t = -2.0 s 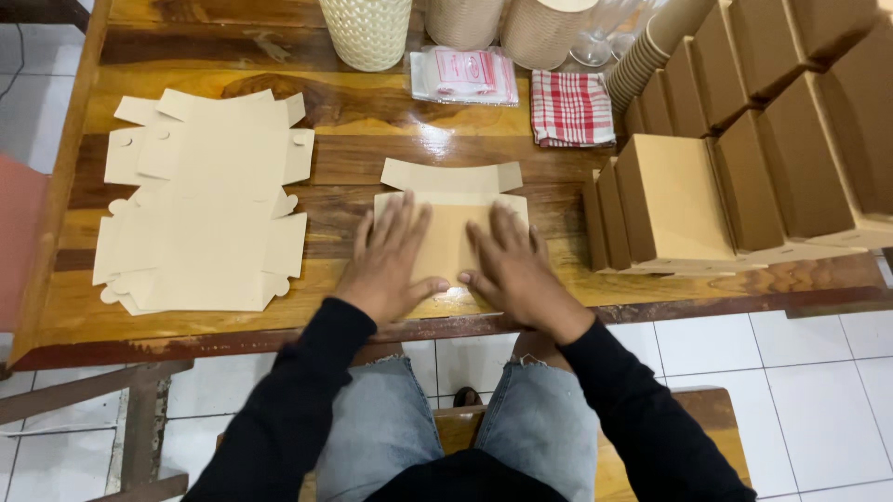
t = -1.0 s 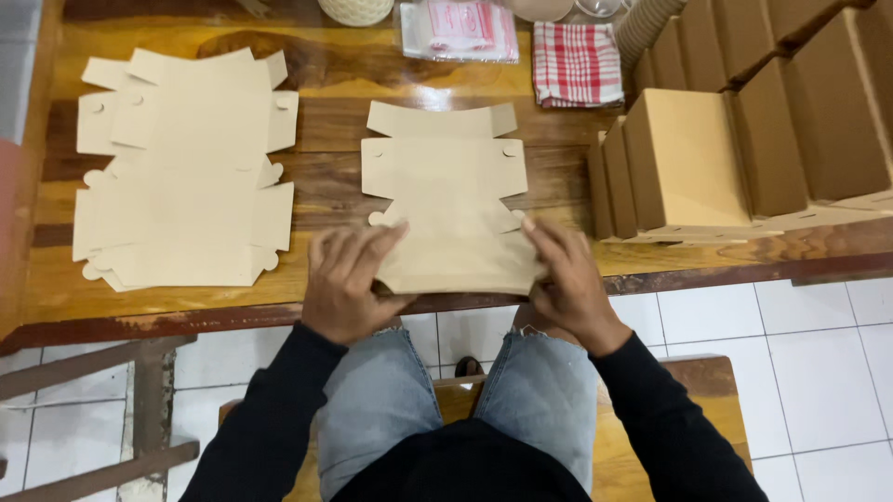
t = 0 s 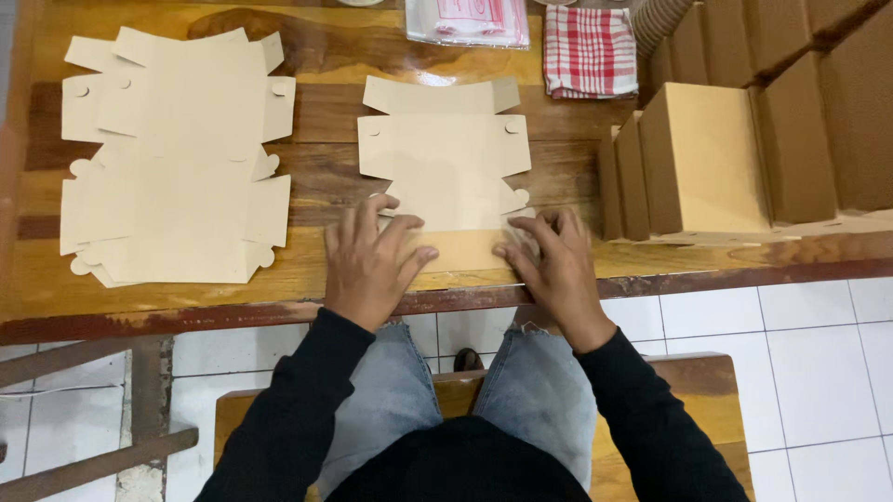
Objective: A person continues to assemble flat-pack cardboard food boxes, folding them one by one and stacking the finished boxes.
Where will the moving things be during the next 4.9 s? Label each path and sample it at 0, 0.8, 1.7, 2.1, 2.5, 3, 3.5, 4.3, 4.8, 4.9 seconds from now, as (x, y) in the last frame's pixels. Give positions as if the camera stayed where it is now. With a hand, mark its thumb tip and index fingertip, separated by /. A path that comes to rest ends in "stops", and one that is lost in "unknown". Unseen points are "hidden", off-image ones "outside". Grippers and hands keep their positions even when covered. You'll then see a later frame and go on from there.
flat cardboard box blank: (446, 198) (446, 196) (447, 203) (448, 206) (453, 215) (464, 218) (457, 212) (459, 212) (460, 204) (453, 209)
left hand: (431, 252)/(415, 226) (415, 272)/(413, 252) (411, 297)/(421, 254) (394, 296)/(421, 254) (405, 260)/(414, 229) (477, 136)/(502, 108) (495, 108)/(503, 112) (484, 120)/(518, 65) (461, 135)/(451, 106) (434, 148)/(418, 119)
right hand: (503, 251)/(510, 223) (498, 270)/(488, 251) (462, 165)/(452, 107) (466, 160)/(445, 80) (473, 160)/(467, 117) (491, 162)/(530, 101) (524, 150)/(542, 115) (515, 138)/(535, 117) (455, 209)/(486, 170) (450, 221)/(477, 182)

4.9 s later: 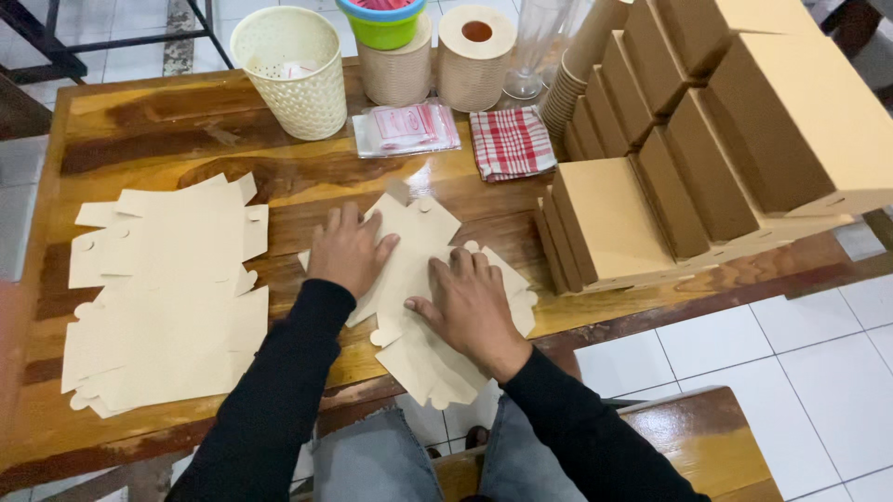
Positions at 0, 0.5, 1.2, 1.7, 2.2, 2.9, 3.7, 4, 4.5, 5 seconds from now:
left hand: (394, 241)/(377, 218) (333, 285)/(324, 264) (331, 290)/(341, 277) (334, 285)/(342, 249) (356, 280)/(377, 205) (382, 307)/(384, 265) (379, 312)/(373, 264) (380, 310)/(373, 267) (377, 307)/(373, 254) (390, 312)/(415, 283)
right hand: (411, 302)/(432, 263) (424, 301)/(444, 254) (425, 302)/(444, 254) (425, 302)/(442, 254) (426, 299)/(444, 254) (404, 302)/(385, 255) (396, 301)/(373, 260) (393, 301)/(373, 261) (395, 302)/(379, 264) (441, 280)/(439, 251)

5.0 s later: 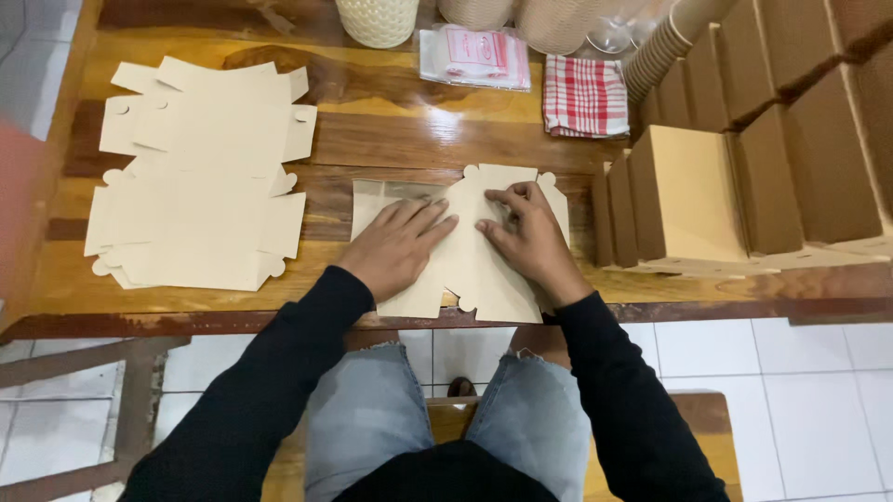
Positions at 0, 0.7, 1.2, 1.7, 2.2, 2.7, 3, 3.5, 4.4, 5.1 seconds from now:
left hand: (425, 247)/(455, 224) (452, 245)/(452, 216) (451, 243)/(451, 206) (453, 250)/(456, 192) (450, 251)/(463, 188) (453, 250)/(458, 193) (458, 248)/(449, 202) (474, 252)/(483, 228) (487, 266)/(499, 202) (494, 269)/(499, 200)
right hand: (483, 227)/(487, 196) (472, 223)/(481, 201) (471, 220)/(479, 192) (475, 227)/(466, 194) (472, 223)/(468, 186) (469, 224)/(481, 191) (502, 241)/(507, 200) (502, 240)/(497, 171) (496, 254)/(494, 223) (494, 254)/(498, 227)

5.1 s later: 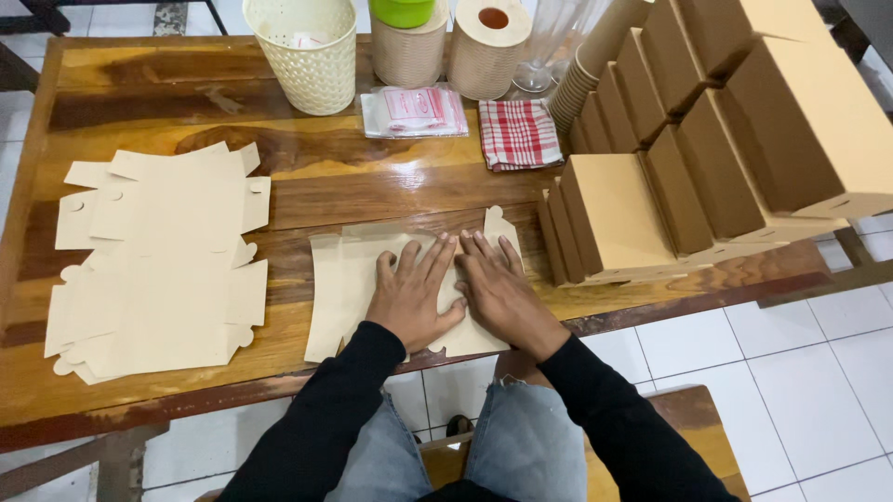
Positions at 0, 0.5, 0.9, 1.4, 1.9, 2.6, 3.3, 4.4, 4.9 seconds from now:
flat cardboard box blank: (416, 291) (417, 291) (417, 291) (416, 291) (400, 293) (402, 290) (399, 292) (404, 289) (397, 292)
left hand: (458, 304)/(453, 239) (460, 302)/(453, 241) (462, 301)/(453, 242) (464, 303)/(447, 269) (440, 298)/(430, 265) (456, 303)/(470, 264) (478, 287)/(476, 238) (390, 322)/(400, 286) (306, 381)/(312, 329)
right hand: (456, 291)/(456, 264) (455, 288)/(460, 252) (453, 287)/(457, 253) (477, 293)/(491, 250) (467, 287)/(482, 208) (472, 294)/(458, 194) (480, 288)/(491, 218) (473, 290)/(503, 211) (477, 287)/(517, 230)

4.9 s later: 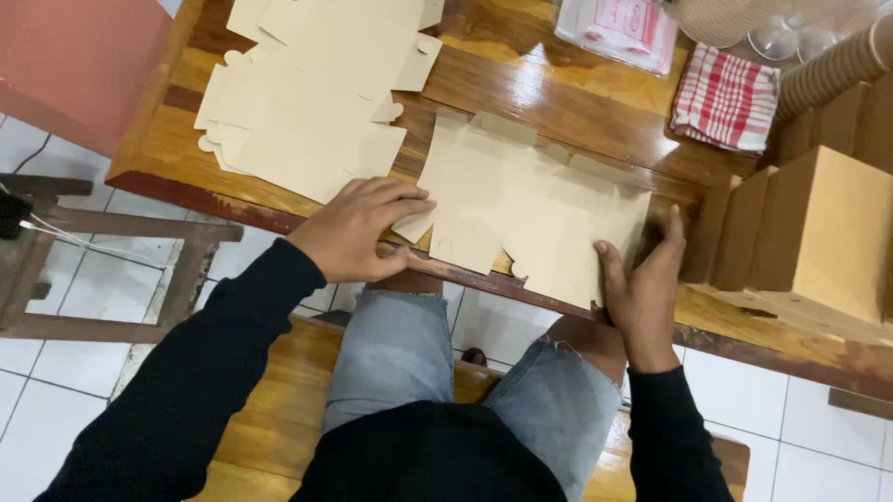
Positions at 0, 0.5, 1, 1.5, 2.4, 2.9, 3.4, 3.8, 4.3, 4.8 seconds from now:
left hand: (404, 255)/(429, 210) (417, 206)/(431, 181) (423, 204)/(420, 188) (415, 207)/(418, 190) (427, 265)/(456, 220) (451, 222)/(457, 200) (458, 229)/(464, 172) (451, 229)/(464, 167) (451, 228)/(476, 179) (505, 268)/(540, 228)
right hand: (600, 244)/(682, 203) (597, 243)/(623, 228) (569, 230)/(581, 214) (424, 215)/(450, 207) (512, 247)/(500, 229) (520, 238)/(505, 231) (469, 235)/(514, 229) (478, 241)/(518, 226) (498, 238)/(514, 222) (557, 257)/(553, 241)

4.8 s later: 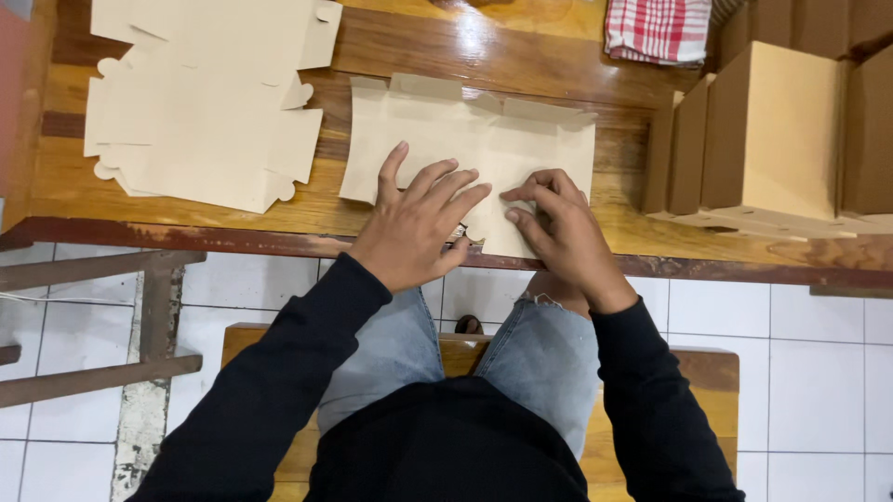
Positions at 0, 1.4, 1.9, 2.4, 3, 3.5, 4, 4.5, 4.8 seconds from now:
left hand: (460, 237)/(485, 189) (462, 212)/(483, 149) (472, 234)/(493, 170) (486, 288)/(505, 247) (519, 273)/(550, 215) (508, 193)/(545, 153) (508, 209)/(532, 144) (499, 214)/(523, 145) (492, 202)/(521, 147)
right hand: (510, 215)/(503, 199) (486, 210)/(509, 196) (557, 213)/(562, 202) (547, 223)/(558, 206) (563, 211)/(560, 207) (579, 203)/(572, 191) (522, 219)/(566, 164) (544, 219)/(569, 155) (542, 218)/(562, 153)

